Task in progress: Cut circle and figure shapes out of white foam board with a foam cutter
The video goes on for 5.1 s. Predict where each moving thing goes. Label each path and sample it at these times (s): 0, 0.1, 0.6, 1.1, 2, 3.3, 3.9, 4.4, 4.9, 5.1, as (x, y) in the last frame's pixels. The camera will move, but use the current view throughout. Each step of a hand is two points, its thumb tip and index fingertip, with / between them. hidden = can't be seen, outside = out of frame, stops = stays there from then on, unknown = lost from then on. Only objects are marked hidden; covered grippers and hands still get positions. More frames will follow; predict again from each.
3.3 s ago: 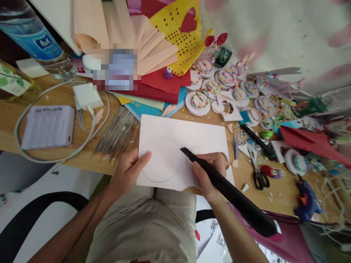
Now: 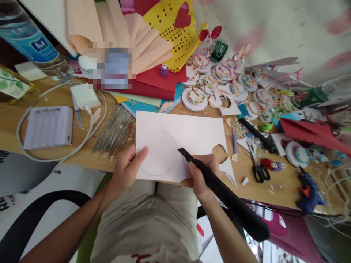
black utility knife: (224, 192) (218, 201) (226, 198) (226, 187) (225, 169) (217, 154) (215, 151) (212, 143) (203, 137) (206, 138)
left hand: (147, 149)/(139, 162) (147, 149)/(141, 161) (147, 150)/(141, 162) (147, 149)/(141, 160) (146, 149)/(143, 160) (148, 149)/(145, 160) (150, 148)/(148, 158) stops

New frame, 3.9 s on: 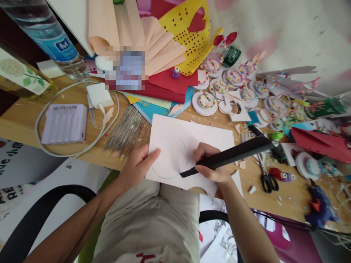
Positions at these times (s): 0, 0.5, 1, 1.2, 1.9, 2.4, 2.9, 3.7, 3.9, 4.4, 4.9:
black utility knife: (228, 156) (225, 149) (215, 142) (219, 143) (219, 143) (222, 142) (225, 139) (227, 165) (226, 165) (226, 174) (226, 170)
left hand: (161, 149)/(158, 159) (161, 150)/(159, 158) (161, 151)/(157, 161) (161, 151)/(158, 160) (161, 151)/(154, 161) (161, 151)/(157, 159) (161, 151)/(157, 159) (162, 151)/(151, 162) (162, 150)/(151, 162) (164, 151)/(159, 161) (164, 151)/(158, 162)
right hand: (195, 167)/(201, 164) (197, 161)/(202, 155) (196, 158)/(202, 147) (199, 159)/(203, 149) (200, 157)/(204, 150) (204, 152)/(208, 145) (211, 145)/(215, 141) (196, 164)/(206, 165) (194, 165)/(206, 166) (191, 174)/(204, 170) (197, 170)/(209, 170)

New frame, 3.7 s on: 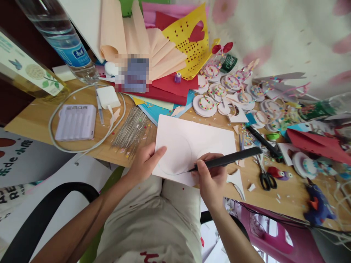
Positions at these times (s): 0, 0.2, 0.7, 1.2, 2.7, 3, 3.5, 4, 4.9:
white foam board with drawn circles: (195, 151) (195, 151) (196, 151) (198, 149) hidden (200, 180) (203, 162) (197, 158) (195, 161)
black utility knife: (226, 160) (225, 160) (226, 168) (226, 164) outside (349, 213) (280, 183) (236, 162) (225, 137)
right hand: (198, 160)/(207, 161) (196, 160)/(207, 161) (194, 169)/(205, 165) (199, 165)/(210, 166) outside/(318, 179) outside/(312, 190) (308, 206)/(261, 160) (247, 168)/(241, 154) (224, 142)/(225, 138)

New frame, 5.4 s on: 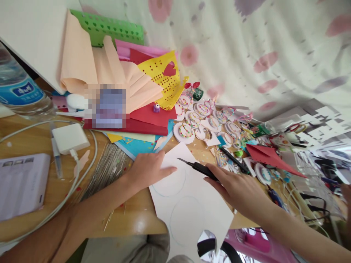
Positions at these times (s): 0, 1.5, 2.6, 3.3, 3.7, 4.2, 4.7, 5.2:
white foam board with drawn circles: (186, 200) (186, 200) (187, 202) (188, 203) (192, 206) (192, 207) (196, 214) (197, 214)
black utility knife: (207, 172) (206, 171) (198, 168) (199, 168) (203, 167) (197, 166) (220, 163) (213, 184)
left hand: (174, 168)/(160, 163) (174, 168)/(160, 163) (175, 170)/(160, 163) (176, 169)/(160, 163) (177, 171)/(161, 163) (174, 171)/(161, 164) (180, 179)/(168, 165) (182, 182)/(168, 166)
right hand: (207, 178)/(207, 168) (207, 178)/(207, 169) (203, 173)/(204, 173) (204, 172)/(205, 171) (213, 173)/(214, 173) (213, 172)/(208, 172) (234, 172)/(230, 170) (219, 194)/(212, 179)

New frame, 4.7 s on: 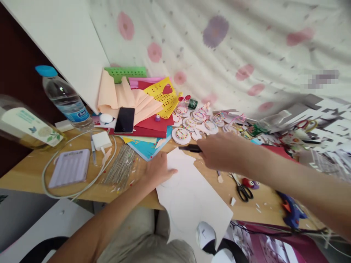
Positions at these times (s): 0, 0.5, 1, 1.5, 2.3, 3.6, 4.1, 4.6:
black utility knife: (196, 149) (200, 171) (199, 171) (199, 171) (195, 169) (215, 165) (203, 176) (202, 175)
left hand: (175, 170)/(167, 159) (177, 172)/(166, 160) (179, 172)/(167, 162) (179, 172)/(167, 163) (169, 163)/(166, 163) (172, 164)/(168, 162) stops
right hand: (204, 153)/(205, 154) (204, 177)/(200, 168) (204, 178)/(201, 169) (205, 178)/(202, 170) (201, 175)/(197, 169) (220, 172)/(215, 167) (207, 182)/(203, 174) (207, 180)/(203, 174)

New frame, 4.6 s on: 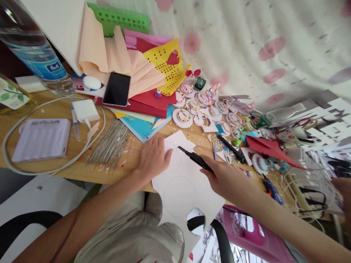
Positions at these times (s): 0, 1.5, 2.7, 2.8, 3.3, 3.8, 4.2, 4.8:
white foam board with drawn circles: (184, 181) (184, 184) (184, 184) (184, 184) (184, 184) (186, 183) (182, 184) (187, 203)
black utility knife: (201, 161) (200, 158) (203, 163) (202, 164) (201, 165) (222, 170) (220, 167) (207, 157)
left hand: (170, 149)/(164, 146) (171, 151)/(165, 147) (171, 151)/(164, 146) (171, 151)/(164, 146) (172, 151)/(165, 147) (171, 150)/(165, 146) (161, 146)/(158, 146) (167, 180)/(168, 169)
right hand: (205, 168)/(201, 161) (207, 166)/(200, 157) (207, 170)/(204, 165) (206, 170)/(204, 165) (207, 173)/(204, 162) (226, 179)/(224, 174) (224, 177)/(217, 168) (200, 171)/(202, 165)

